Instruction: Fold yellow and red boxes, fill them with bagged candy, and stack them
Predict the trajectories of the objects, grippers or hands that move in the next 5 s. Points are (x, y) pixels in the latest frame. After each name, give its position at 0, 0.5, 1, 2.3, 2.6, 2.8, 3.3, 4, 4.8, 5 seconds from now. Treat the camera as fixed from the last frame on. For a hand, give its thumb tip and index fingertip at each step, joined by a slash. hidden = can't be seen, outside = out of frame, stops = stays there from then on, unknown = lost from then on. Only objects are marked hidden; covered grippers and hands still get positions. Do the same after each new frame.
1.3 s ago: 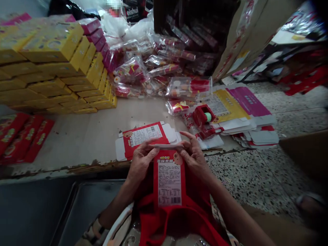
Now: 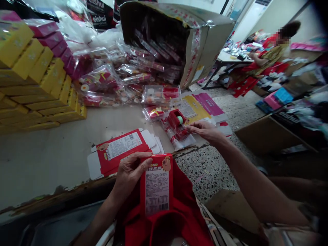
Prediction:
red candy box: (157, 184) (164, 184) (175, 185) outside outside stops
red candy box: (122, 146) (122, 146) (122, 146) (122, 146) (122, 146) (122, 146) (125, 147) (143, 211) (143, 195) (154, 171)
left hand: (151, 160)/(152, 157) (163, 153)/(157, 162) (178, 148)/(174, 155) unknown
right hand: (187, 126)/(188, 129) (194, 136)/(195, 140) (197, 148)/(198, 150) unknown

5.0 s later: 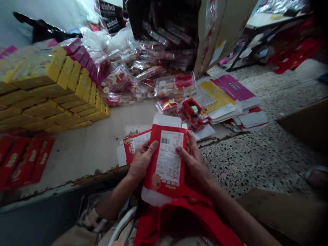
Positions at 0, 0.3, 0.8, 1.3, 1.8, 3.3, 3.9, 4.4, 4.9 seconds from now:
red candy box: (167, 161) (165, 165) (167, 166) (165, 162) (165, 169) (180, 167) (155, 150) (133, 186) (108, 157)
clear bag of candy: (168, 105) (168, 105) (168, 105) (168, 105) (168, 105) (168, 105) (168, 105) (168, 105) (162, 106)
left hand: (157, 142)/(160, 143) (151, 145)/(142, 134) (151, 137)/(149, 130) (155, 133)/(153, 135) (160, 148)/(153, 141) (195, 133)/(189, 141) (156, 147)/(144, 132) (147, 176)/(155, 160) (103, 161)/(116, 131)
right hand: (175, 148)/(183, 129) (164, 147)/(165, 128) (169, 133)/(168, 127) (163, 131)/(166, 133) (179, 138)/(176, 129) (198, 142)/(184, 128) (179, 147)/(176, 138) (148, 165)/(142, 157) (162, 100)/(165, 107)

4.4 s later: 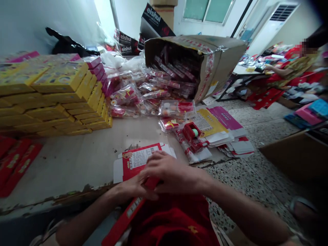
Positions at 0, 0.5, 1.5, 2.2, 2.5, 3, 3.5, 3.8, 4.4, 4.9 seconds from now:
red candy box: (132, 208) (98, 170) (123, 150) (163, 183) (169, 191) (162, 194) (154, 192) (158, 189) (164, 192) (165, 189)
left hand: (153, 196)/(159, 179) (111, 175)/(123, 144) (134, 159)/(115, 131) (149, 161)/(149, 153) (153, 169)/(152, 162) (151, 167)/(148, 159) (152, 164)/(150, 164) (150, 171)/(152, 165) (159, 170)/(153, 169) (166, 164)/(160, 167)
right hand: (154, 184)/(149, 175) (167, 120)/(169, 126) unknown

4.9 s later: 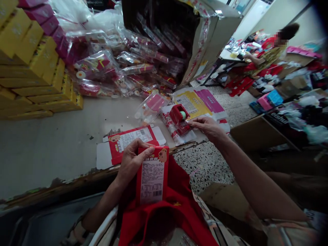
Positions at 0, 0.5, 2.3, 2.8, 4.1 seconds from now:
red candy box: (152, 176) (162, 177) hidden outside outside
left hand: (152, 148)/(146, 152) (165, 149)/(161, 150) unknown
right hand: (186, 122)/(187, 125) (194, 132)/(194, 135) (148, 174)/(149, 172) (160, 138)/(162, 135) (147, 134)/(149, 129)

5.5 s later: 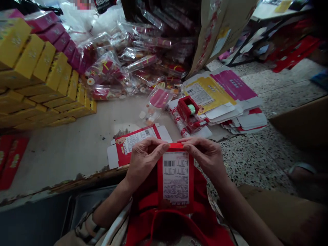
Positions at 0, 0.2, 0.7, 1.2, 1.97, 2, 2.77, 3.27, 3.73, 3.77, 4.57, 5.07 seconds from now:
red candy box: (175, 178) (176, 177) (175, 180) (139, 170) (163, 175) (163, 176) (114, 194) (73, 150) (62, 144) (58, 145) (107, 134) (107, 135)
clear bag of candy: (157, 103) (157, 103) (157, 103) (157, 103) (157, 103) (157, 103) (157, 103) (150, 106) (132, 93) (129, 91) (119, 91) hidden
left hand: (168, 145)/(167, 146) (171, 140)/(168, 142) (171, 146)/(164, 143) (142, 135)/(138, 138) (170, 132)/(167, 139) (171, 132)/(168, 140) (138, 185)/(131, 148) (61, 168)/(65, 160) (89, 149)/(81, 115) (83, 153)/(77, 114) (131, 143)/(92, 111) unknown
right hand: (185, 146)/(184, 147) (182, 143)/(184, 143) (198, 144)/(198, 133) (198, 117)/(201, 120) (206, 150)/(201, 124) (204, 151)/(197, 125) (157, 144)/(161, 129) (153, 105)/(148, 99) (133, 102)/(140, 112) (129, 101)/(138, 112) (133, 74)/(131, 70) (127, 120)/(129, 95)

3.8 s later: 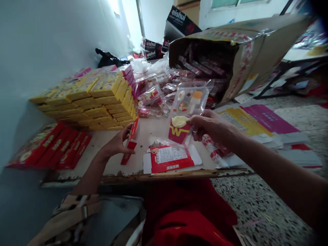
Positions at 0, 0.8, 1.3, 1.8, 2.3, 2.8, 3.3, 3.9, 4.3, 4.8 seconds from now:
red candy box: (131, 141) (166, 136) (166, 140) (166, 143) (167, 141) (167, 144) (167, 144) (194, 191) (204, 192) (208, 194)
clear bag of candy: (187, 113) (194, 114) hidden hidden hidden hidden hidden hidden hidden hidden
left hand: (137, 151)/(136, 123) (173, 151)/(157, 123) unknown
right hand: (186, 120)/(190, 128) (212, 108)/(201, 104) (188, 131)/(185, 116) (172, 139)/(172, 127) (178, 131)/(176, 120) (173, 131)/(169, 128) (177, 141)/(171, 127) (232, 140)/(233, 145) (245, 154)/(245, 159) (248, 170)/(242, 150)

